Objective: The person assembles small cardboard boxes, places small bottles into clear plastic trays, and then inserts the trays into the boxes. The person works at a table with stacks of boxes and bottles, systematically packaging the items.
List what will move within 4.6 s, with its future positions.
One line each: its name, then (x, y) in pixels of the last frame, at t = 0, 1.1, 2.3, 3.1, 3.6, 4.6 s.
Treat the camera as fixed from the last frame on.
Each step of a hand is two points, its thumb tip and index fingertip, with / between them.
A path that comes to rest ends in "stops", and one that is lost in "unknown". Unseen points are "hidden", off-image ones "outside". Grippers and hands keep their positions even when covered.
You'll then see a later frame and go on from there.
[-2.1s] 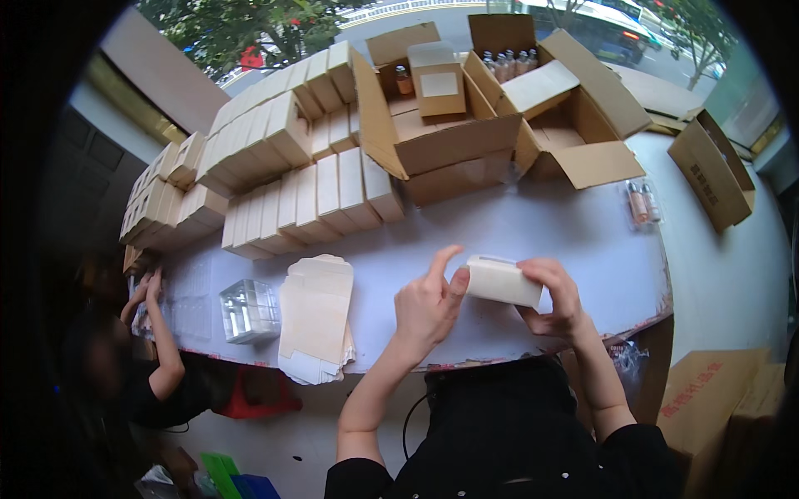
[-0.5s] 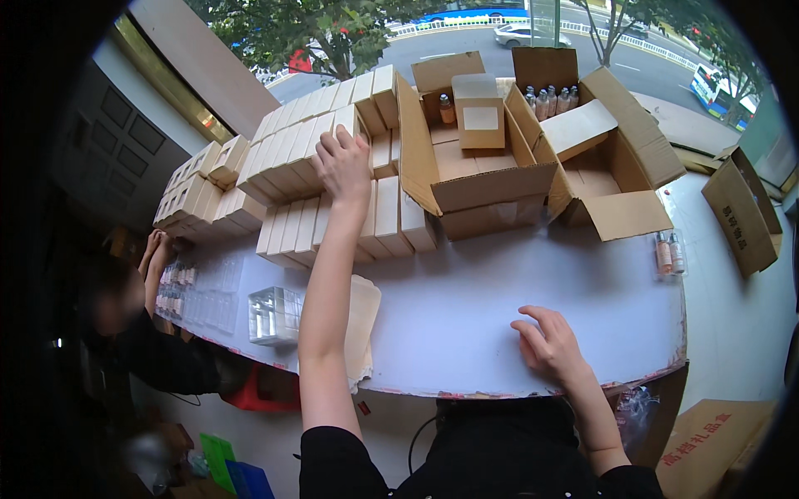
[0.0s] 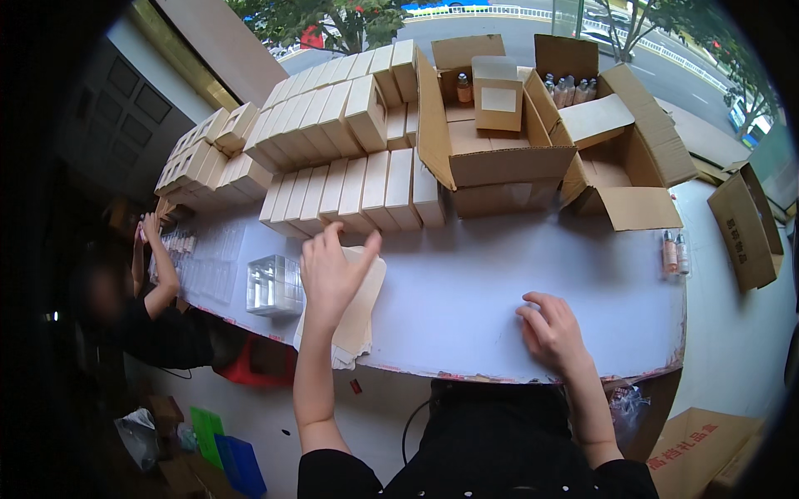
cream window box: (358, 306) (354, 245) (526, 206) (544, 219) (548, 228) (548, 229)
left hand: (372, 243)/(339, 225) (315, 264)/(319, 240) (538, 189)/(494, 184) (496, 164)/(501, 150) (525, 187)/(528, 168) (526, 195)/(518, 186)
right hand: (528, 320)/(523, 311) (516, 297)/(519, 254) (568, 170)/(565, 143) (594, 172)/(574, 159) (581, 193)/(580, 176) (580, 206)/(584, 194)

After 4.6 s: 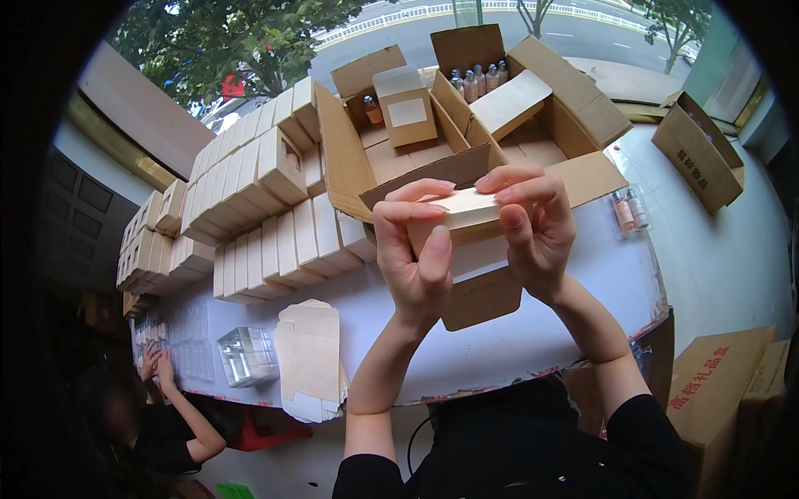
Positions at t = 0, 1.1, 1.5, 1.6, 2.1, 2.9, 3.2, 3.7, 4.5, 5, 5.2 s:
cream window box: (472, 247) (482, 258) (517, 295) (513, 313) (502, 297) (488, 288) (484, 269) (485, 272) (496, 313) (501, 278) (509, 287)
clear tray with two small bottles: (629, 211) (629, 211) (629, 211) (629, 211) (617, 214) (612, 245) (589, 257) (553, 288) (471, 300) (494, 286) (501, 297)
left hand: (439, 219)/(431, 210) (468, 235)/(451, 222) (497, 270)/(479, 235) (485, 276)/(474, 251) (451, 277)/(465, 273) (441, 262)/(457, 267) (438, 258)/(458, 262) (439, 260)/(450, 253) (469, 284)/(494, 291) (455, 290)/(473, 262) (476, 306)/(485, 269)
right hand: (501, 212)/(504, 197) (532, 208)/(502, 210) (544, 243)/(532, 241) (562, 244)/(558, 238) (619, 225)/(638, 220) (617, 274)/(623, 223) (585, 288)/(603, 236) (540, 315)/(558, 252) (514, 329)/(515, 251) (514, 305)/(519, 249) (549, 280)/(519, 257)

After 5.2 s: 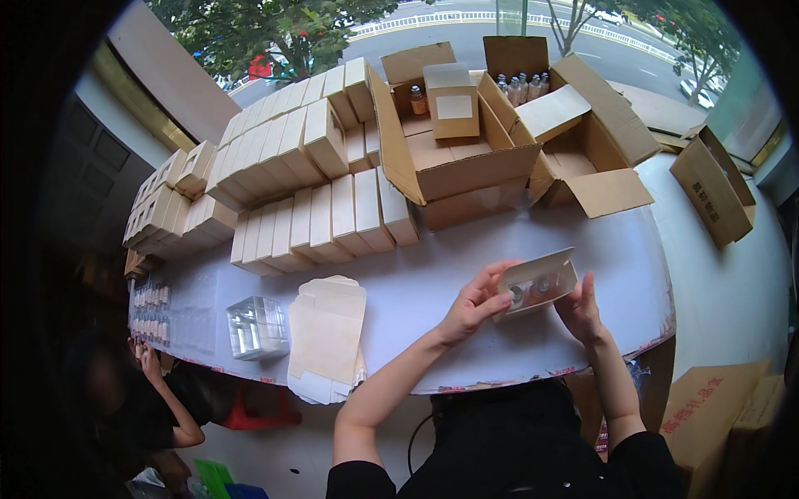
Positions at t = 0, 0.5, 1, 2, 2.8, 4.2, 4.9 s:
cream window box: (537, 284) (535, 305) (525, 304) (520, 307) (347, 298) (342, 128) (344, 132)
clear tray with two small bottles: (533, 291) hidden hidden hidden (345, 285) hidden hidden
left hand: (506, 299)/(516, 264) (518, 322)/(516, 299) (515, 310)/(521, 298) (510, 303)/(487, 265) (323, 325)/(305, 287) (351, 139)/(332, 124) (352, 294)/(298, 274)
right hand: (576, 280)/(547, 258) (555, 306)/(550, 303) (534, 312)/(545, 299) (541, 321)/(545, 308) (523, 335)/(528, 316) (522, 326)/(510, 310) (519, 324)/(509, 304)

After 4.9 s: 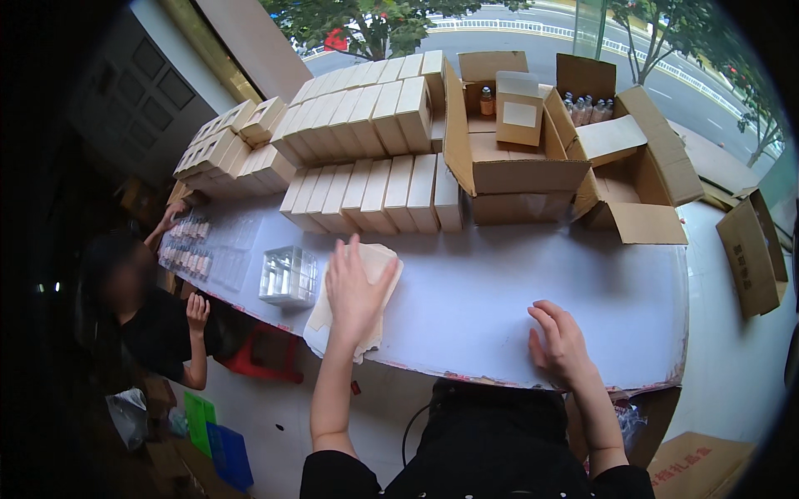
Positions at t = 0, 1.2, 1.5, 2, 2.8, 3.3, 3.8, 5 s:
stack of clear plastic trays: (287, 272) (278, 251) (419, 264) (527, 248) (514, 255) (506, 248) (518, 259) (510, 264)
clear plastic tray: hidden hidden hidden hidden (555, 242) (556, 246) (575, 237) (575, 237)
left hand: (390, 264)/(343, 234) (290, 242)/(245, 230) (429, 275)/(389, 224) (531, 269)/(504, 212) (519, 277)/(487, 223) (517, 281)/(480, 221) (529, 295)/(491, 223) (515, 277)/(499, 232)
right hand: (537, 331)/(533, 308) (535, 328)/(534, 303) (518, 332)/(520, 302) (545, 266)/(540, 249) (559, 267)/(558, 276) (568, 258)/(573, 241) (536, 303)/(530, 290) (622, 259)/(629, 263)

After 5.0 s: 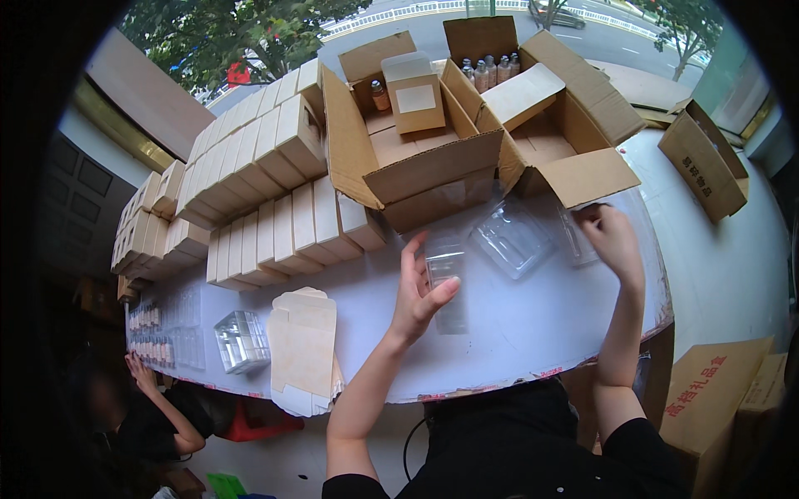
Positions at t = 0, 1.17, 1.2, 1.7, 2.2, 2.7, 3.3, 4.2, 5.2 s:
stack of clear plastic trays: (443, 272) (405, 251) (405, 252) (408, 251) (415, 252) (406, 252) (388, 248) (406, 252) (325, 298)
clear plastic tray: (512, 240) (512, 240) (512, 240) (518, 234) (553, 244) (563, 244) stops
clear plastic tray: hidden (449, 278) (449, 278) (465, 254) (498, 241) (504, 234) stops
left hand: (455, 282)/(426, 233) (419, 256)/(379, 222) (419, 256)/(379, 222) (420, 258)/(380, 221) (429, 259)/(388, 223) (427, 258)/(379, 219) (416, 253)/(351, 224) (436, 270)/(367, 217) (359, 321)/(264, 268)
right hand: (572, 218)/(581, 219) (473, 282)/(473, 252) (471, 288)/(471, 255) (482, 288)/(471, 264) (511, 275)/(508, 249) (442, 292)/(429, 283) (459, 262)/(463, 234) (445, 291)/(441, 292) (392, 293)/(384, 270)

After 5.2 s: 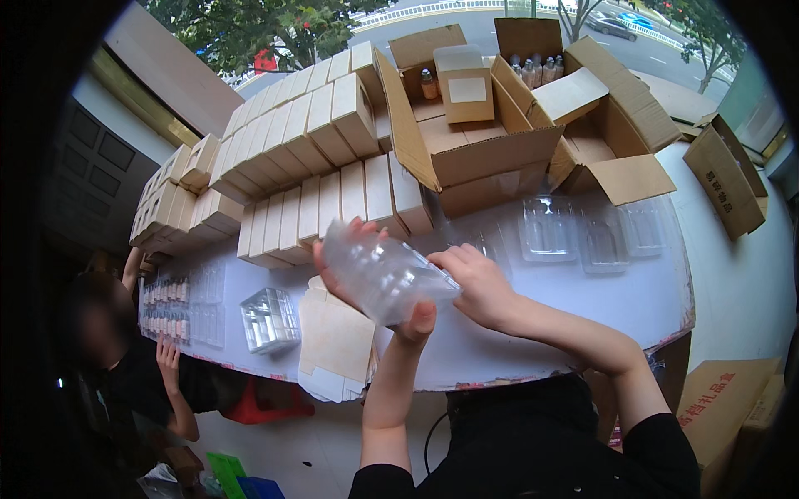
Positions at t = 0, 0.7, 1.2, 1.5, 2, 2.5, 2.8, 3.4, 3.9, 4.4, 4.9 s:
stack of clear plastic trays: (385, 274) (464, 243) (390, 239) (440, 241) (492, 247) (465, 247) (501, 253) (498, 251) (518, 303) (563, 322) (564, 313)
clear plastic tray: hidden hidden hidden hidden (509, 266) (512, 336) (519, 341) stops
clear plastic tray: hidden hidden hidden hidden hidden hidden hidden (554, 286) (570, 323) hidden hidden
left hand: (423, 299)/(315, 241) (494, 274)/(411, 202) (412, 241)/(351, 208) (471, 262)/(402, 204) (516, 285)/(453, 208) (485, 266)/(435, 208) (525, 295)/(470, 217) (524, 293)/(470, 214) (543, 341)/(493, 253) (585, 346)/(536, 267) (591, 332)/(531, 261)
right hand: (438, 279)/(433, 255) (500, 287)/(495, 284) (496, 341)/(496, 339) (503, 308)/(503, 293) (527, 294)/(525, 296) (550, 330)/(548, 333) (549, 316)/(544, 299) (584, 302)/(576, 303) (602, 316)/(597, 319) (588, 371)/(579, 360) (636, 317)/(630, 315)

